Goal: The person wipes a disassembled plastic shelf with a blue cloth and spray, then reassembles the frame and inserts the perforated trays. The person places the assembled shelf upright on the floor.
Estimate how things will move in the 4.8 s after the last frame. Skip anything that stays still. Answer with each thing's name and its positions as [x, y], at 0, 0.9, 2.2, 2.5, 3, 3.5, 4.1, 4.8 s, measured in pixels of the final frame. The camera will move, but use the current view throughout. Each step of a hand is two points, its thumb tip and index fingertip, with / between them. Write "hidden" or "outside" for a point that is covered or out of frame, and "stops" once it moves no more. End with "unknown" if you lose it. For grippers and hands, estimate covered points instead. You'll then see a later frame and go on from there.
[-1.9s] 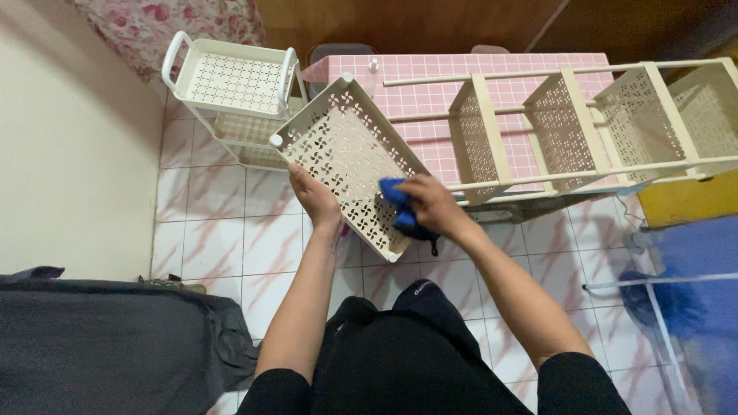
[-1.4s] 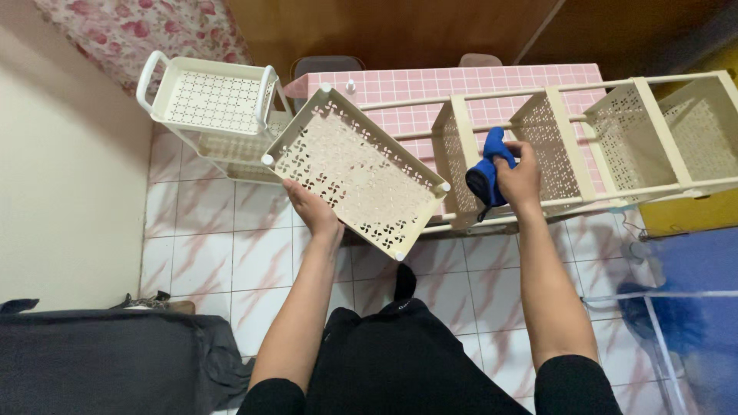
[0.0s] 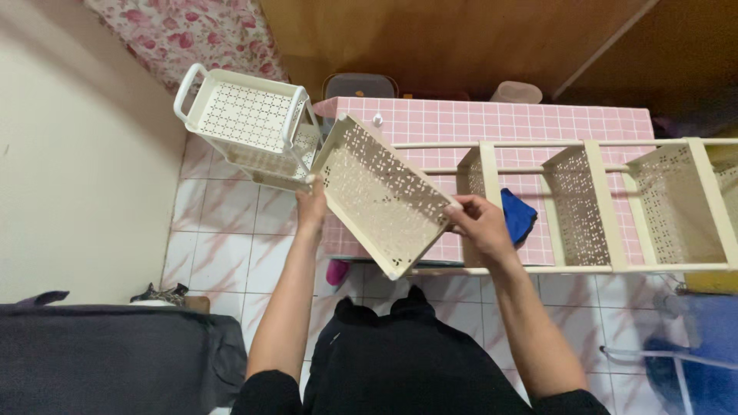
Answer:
beige perforated tray: [381, 196] [352, 203] [368, 212] [368, 212] [369, 213] [371, 224] stops
left hand: [319, 175]/[311, 185] [352, 211]/[355, 204] [379, 160]/[363, 135] [380, 163]/[364, 139] [382, 165]/[358, 149] [369, 178]/[369, 174] [367, 172]/[366, 171] [360, 185]/[358, 178]
right hand: [450, 211]/[447, 204] [388, 248]/[396, 235] [391, 151]/[390, 146] [389, 150]/[388, 145] [395, 156]/[393, 148] [392, 176]/[393, 175] [390, 173]/[387, 172] [393, 174]/[386, 164]

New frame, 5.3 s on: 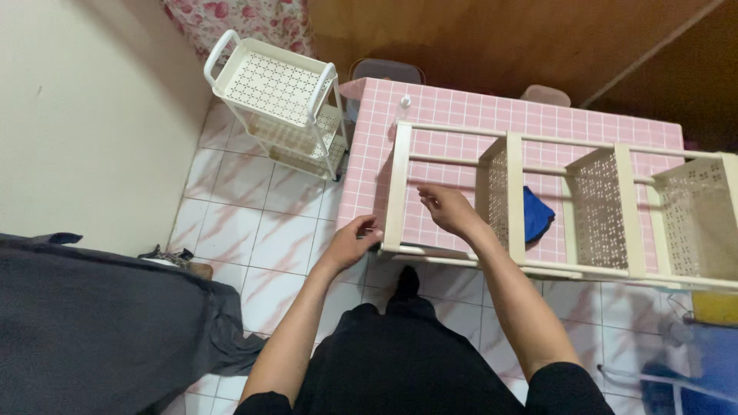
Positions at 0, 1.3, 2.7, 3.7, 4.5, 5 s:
tall beige shelf rack: [600, 210] [616, 228] [604, 221] [604, 217] [609, 216] [615, 214]
left hand: [379, 235]/[374, 218] [396, 252]/[391, 241] [391, 264]/[389, 255] [385, 248]/[383, 252] [362, 185]/[373, 196] [384, 171]/[403, 179]
right hand: [422, 199]/[420, 188] [414, 255]/[415, 248] [400, 262]/[398, 254] [410, 264]/[408, 260] [541, 221]/[535, 216] [597, 219]/[601, 211]

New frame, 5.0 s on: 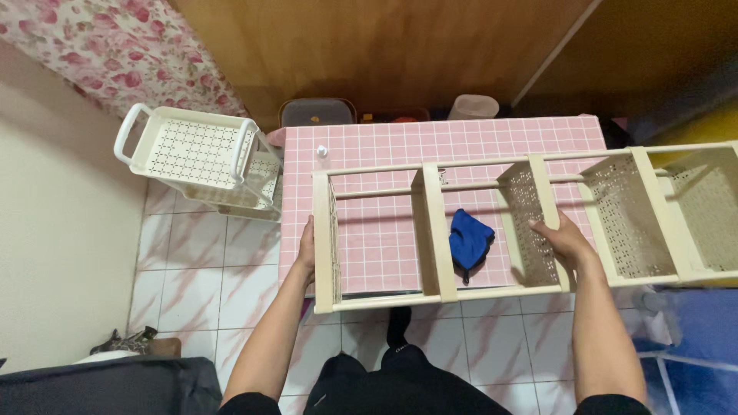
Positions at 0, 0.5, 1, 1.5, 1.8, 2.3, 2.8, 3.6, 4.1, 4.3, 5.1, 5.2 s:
beige perforated tray: [325, 240] [330, 238] [338, 234] [345, 244] [351, 244] [360, 236] [279, 393] outside outside outside [108, 198] [114, 199]
tall beige shelf rack: [533, 225] [535, 219] [543, 222] [560, 229] [582, 236] [640, 316] outside outside outside [105, 413] [149, 267] [158, 266]
left hand: [312, 217]/[336, 218] [314, 218]/[337, 218] [394, 246]/[376, 235] [459, 274]/[441, 264] [475, 280]/[455, 269] [509, 319]/[490, 306] outside outside outside outside [183, 304]/[166, 290] [195, 305]/[179, 289]
right hand: [530, 223]/[536, 212] [531, 222]/[536, 212] [549, 242]/[568, 223] [547, 245]/[554, 232] [561, 251]/[567, 240] [599, 305]/[594, 292] outside outside outside [234, 388]/[231, 374] [205, 294]/[202, 285] [209, 294]/[207, 284]

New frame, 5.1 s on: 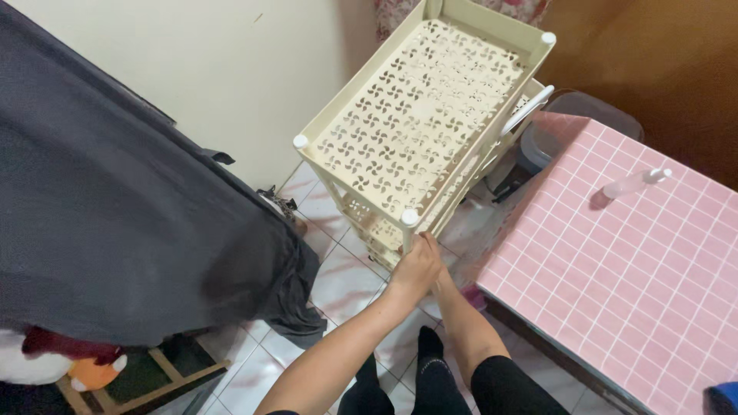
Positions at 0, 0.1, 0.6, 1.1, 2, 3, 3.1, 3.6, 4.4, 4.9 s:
beige perforated tray: [421, 115] [420, 118] [417, 144] [430, 139] [440, 149] [439, 150] [435, 152] [440, 145] [451, 159] [444, 148]
tall beige shelf rack: [404, 196] [405, 198] [401, 218] [390, 233] [405, 232] [435, 184] [428, 189] [418, 190] [416, 215] [397, 209]
left hand: [428, 256]/[424, 232] [430, 262]/[426, 238] [439, 291]/[449, 262] [353, 147]/[337, 127] [422, 122]/[391, 79] [457, 55]/[450, 31] [456, 45]/[448, 14] [400, 165]/[395, 122] [349, 230]/[355, 199] [350, 204]/[341, 184]
right hand: [407, 245]/[411, 237] [407, 247]/[411, 238] [439, 247]/[449, 227] [409, 211]/[469, 175] [539, 52]/[586, 22] [523, 45]/[546, 29] [500, 98]/[535, 67] [417, 206]/[469, 173] [439, 278]/[451, 258] [389, 261]/[394, 257]

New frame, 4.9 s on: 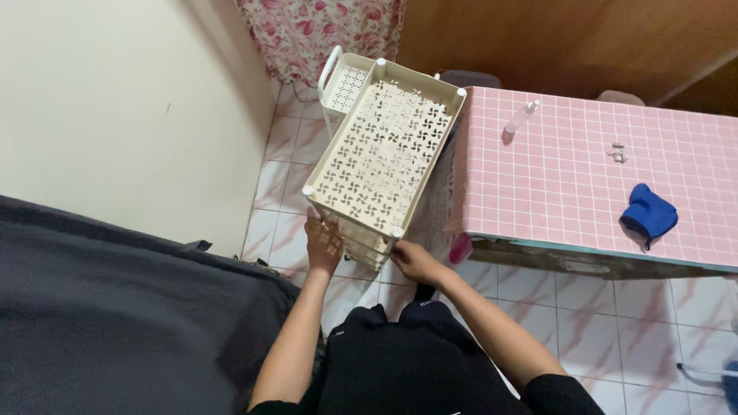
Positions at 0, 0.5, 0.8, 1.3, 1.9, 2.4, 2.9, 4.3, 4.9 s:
beige perforated tray: [386, 148] [382, 148] [370, 135] [382, 131] [390, 129] [389, 126] [393, 127] [387, 136] [390, 139]
tall beige shelf rack: [371, 213] [379, 203] [383, 200] [387, 197] [387, 191] [384, 186] [387, 185] [379, 198] [385, 199]
left hand: [337, 229]/[319, 216] [394, 244]/[385, 242] [338, 229]/[338, 228] [316, 195]/[316, 192] [337, 120]/[302, 101] [351, 124]/[316, 97] [356, 108]/[318, 82] [306, 170]/[313, 165] [305, 174]/[310, 173]
right hand: [392, 257]/[392, 252] [441, 135]/[453, 106] [449, 147]/[452, 134] [452, 187]/[455, 176] [438, 125]/[468, 91] [434, 131]/[463, 106] [435, 110]/[464, 72] [473, 169]/[462, 155] [474, 171]/[469, 158]

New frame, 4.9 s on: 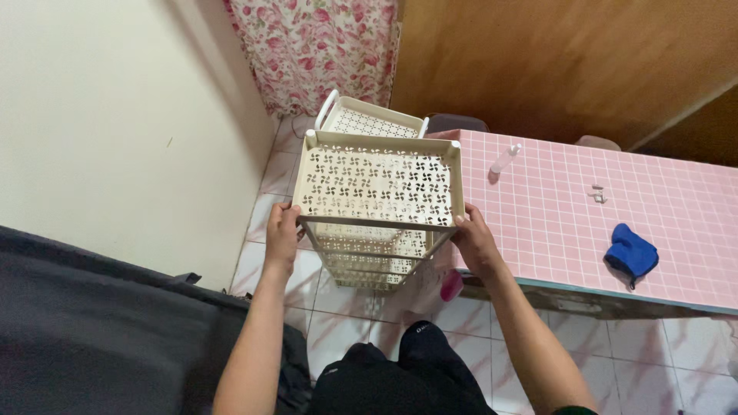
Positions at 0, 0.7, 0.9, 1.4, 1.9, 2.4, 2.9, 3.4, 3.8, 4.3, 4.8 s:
beige perforated tray: [379, 182] [379, 199] [380, 200] [383, 187] [371, 181] [367, 180] [366, 183] [368, 182] [364, 168] [360, 163] [365, 156]
tall beige shelf rack: [372, 240] [378, 246] [378, 243] [374, 233] [359, 231] [354, 230] [353, 230] [353, 230] [362, 216] [377, 187] [384, 172]
left hand: [294, 212]/[299, 212] [326, 134]/[314, 125] [325, 133]/[316, 128] [297, 163]/[290, 161] [289, 179]/[308, 182] [285, 176]/[297, 163] [284, 200]/[288, 178] [283, 199]/[288, 177] [307, 195]/[279, 167] [441, 165]/[409, 135] [443, 137]/[408, 114]
right hand: [459, 218]/[455, 204] [439, 129]/[436, 152] [443, 128]/[434, 141] [458, 185]/[460, 177] [442, 196]/[438, 183] [441, 199]/[433, 187] [442, 222]/[436, 203] [445, 221]/[438, 202] [483, 190]/[461, 174] [456, 141]/[449, 141] [418, 140]/[416, 148]

